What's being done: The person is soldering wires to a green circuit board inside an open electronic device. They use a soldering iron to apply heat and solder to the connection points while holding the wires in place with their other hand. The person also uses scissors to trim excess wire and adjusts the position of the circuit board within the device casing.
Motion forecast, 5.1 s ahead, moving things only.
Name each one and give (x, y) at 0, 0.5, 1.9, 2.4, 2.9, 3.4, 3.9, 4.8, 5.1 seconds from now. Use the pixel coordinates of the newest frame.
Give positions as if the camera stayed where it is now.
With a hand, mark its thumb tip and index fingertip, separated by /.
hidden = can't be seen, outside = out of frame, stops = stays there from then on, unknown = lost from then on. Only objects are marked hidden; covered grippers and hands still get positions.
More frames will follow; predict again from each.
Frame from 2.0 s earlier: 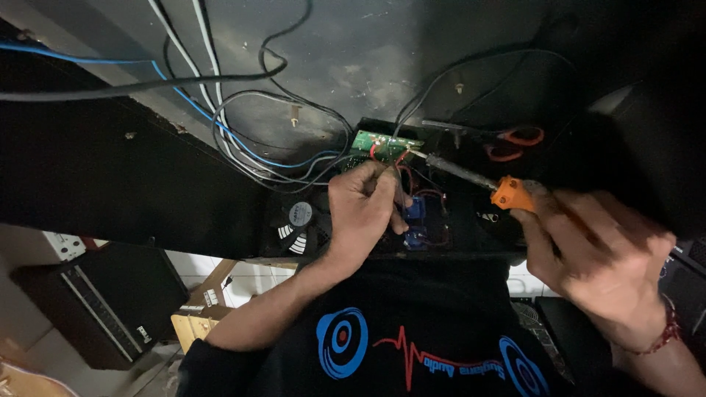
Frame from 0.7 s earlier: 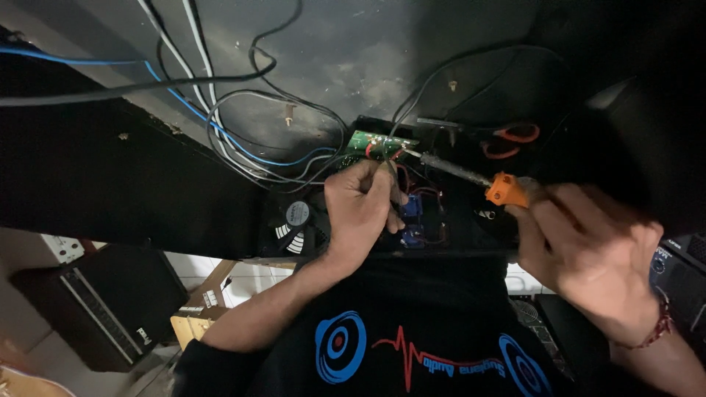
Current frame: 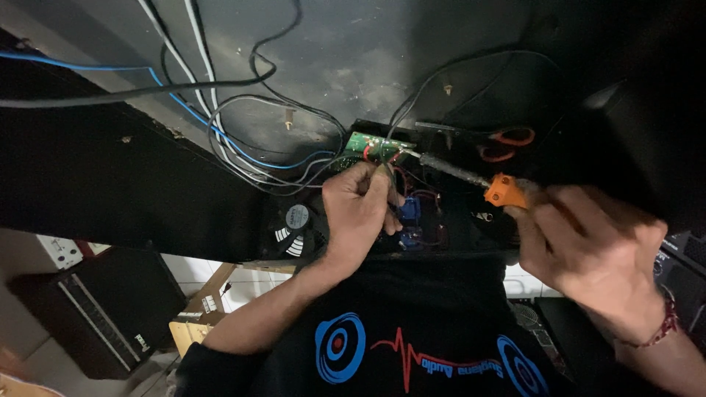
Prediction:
right hand: (515, 194)/(536, 228) (520, 193)/(530, 229) (511, 200)/(520, 198) (508, 196)/(517, 195) (511, 202)/(518, 190) (540, 206)/(514, 181) (520, 202)/(521, 179) (511, 201)/(518, 179) (535, 197)/(518, 180)

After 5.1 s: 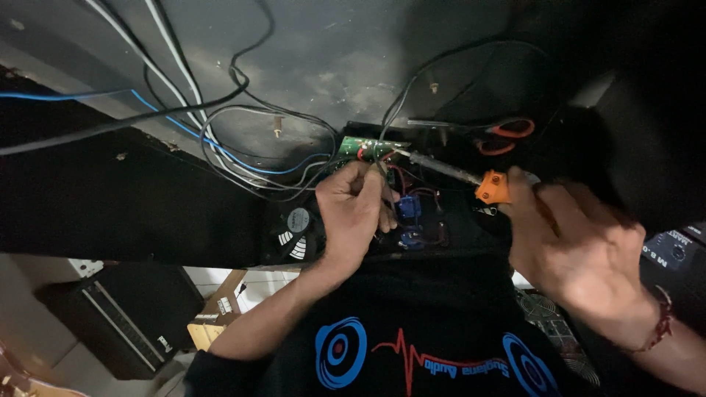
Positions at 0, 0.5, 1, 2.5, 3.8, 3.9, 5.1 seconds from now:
left hand: (379, 167)/(385, 196) (378, 169)/(381, 196) (381, 172)/(385, 192) (385, 163)/(371, 201) stops
right hand: (532, 194)/(512, 177) (515, 199)/(513, 175) (515, 203)/(516, 175) (510, 194)/(511, 174) (512, 202)/(508, 179) (513, 201)/(511, 180) (514, 197)/(513, 171)

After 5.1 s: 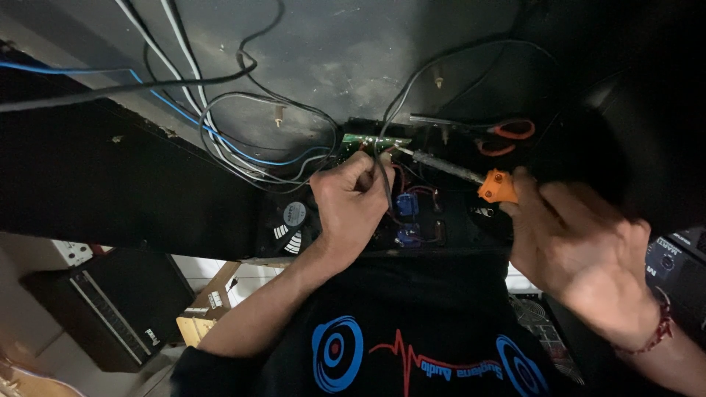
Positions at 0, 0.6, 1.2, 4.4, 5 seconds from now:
orange-handled soldering iron: (494, 185) (492, 187) (521, 183) hidden hidden
short red wire: (389, 152) (389, 152) (390, 151) (399, 153) (400, 163)
left hand: (388, 157)/(372, 197) (389, 157)/(374, 196) (389, 156)/(367, 197) (343, 151)/(338, 134) (353, 163)/(354, 134)
right hand: (516, 197)/(515, 171) (511, 203)/(514, 175) (535, 203)/(553, 174) (499, 185)/(498, 168) (430, 171)/(445, 202)

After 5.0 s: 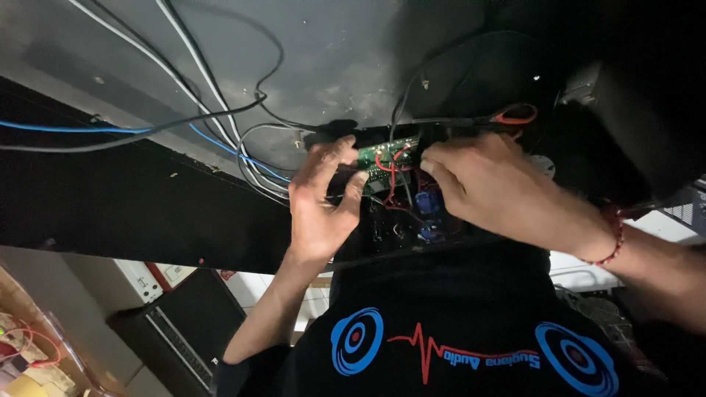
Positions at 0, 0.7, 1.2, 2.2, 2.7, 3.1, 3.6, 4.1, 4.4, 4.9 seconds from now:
green circuit board with black heatsink: (386, 160) (381, 166) (370, 172) (379, 185) (382, 181) (390, 192) (399, 201) (398, 200) (400, 206) (396, 206)
short red wire: (399, 163) (398, 169) (382, 178) (409, 191) (413, 179) (423, 187) (420, 186) stops
long black cable: (405, 97) (405, 97) (405, 97) (455, 156) (458, 145) (463, 182) (468, 216) (456, 226) (449, 247) (442, 249)
left hand: (360, 171)/(356, 145) (354, 175)/(364, 166) (341, 183)/(343, 175) (353, 203)/(350, 205) (349, 194)/(352, 195) (366, 211)/(355, 213) (375, 225)/(366, 234) (375, 222)/(364, 241) (380, 227)/(365, 248) (373, 227)/(364, 246)
right hand: (430, 166)/(448, 193) (414, 178)/(414, 183) (403, 203)/(396, 182) (454, 188)/(419, 189) (448, 174)/(430, 171) (458, 186)/(439, 193) (437, 198)/(417, 178) (442, 205)/(447, 200) (437, 237)/(414, 234) (408, 243)/(407, 248)

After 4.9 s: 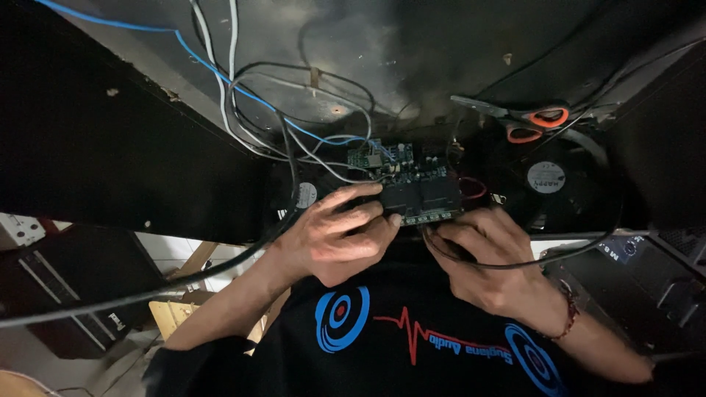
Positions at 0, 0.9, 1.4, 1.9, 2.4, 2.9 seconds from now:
long black cable: (507, 266) (503, 212) (506, 187) (517, 209) (535, 252) (459, 274)
gray cable: (317, 160) hidden hidden hidden hidden (308, 207)
left hand: (395, 217)/(379, 237) (379, 194)/(396, 177) (397, 216)/(424, 175) (389, 227)/(434, 170) (348, 215)/(390, 177) (274, 216)/(270, 221)
right hand: (436, 242)/(429, 247) (458, 240)/(441, 242) (478, 240)/(460, 232) (484, 180)/(473, 142) (437, 229)/(414, 163) (445, 238)/(423, 188)

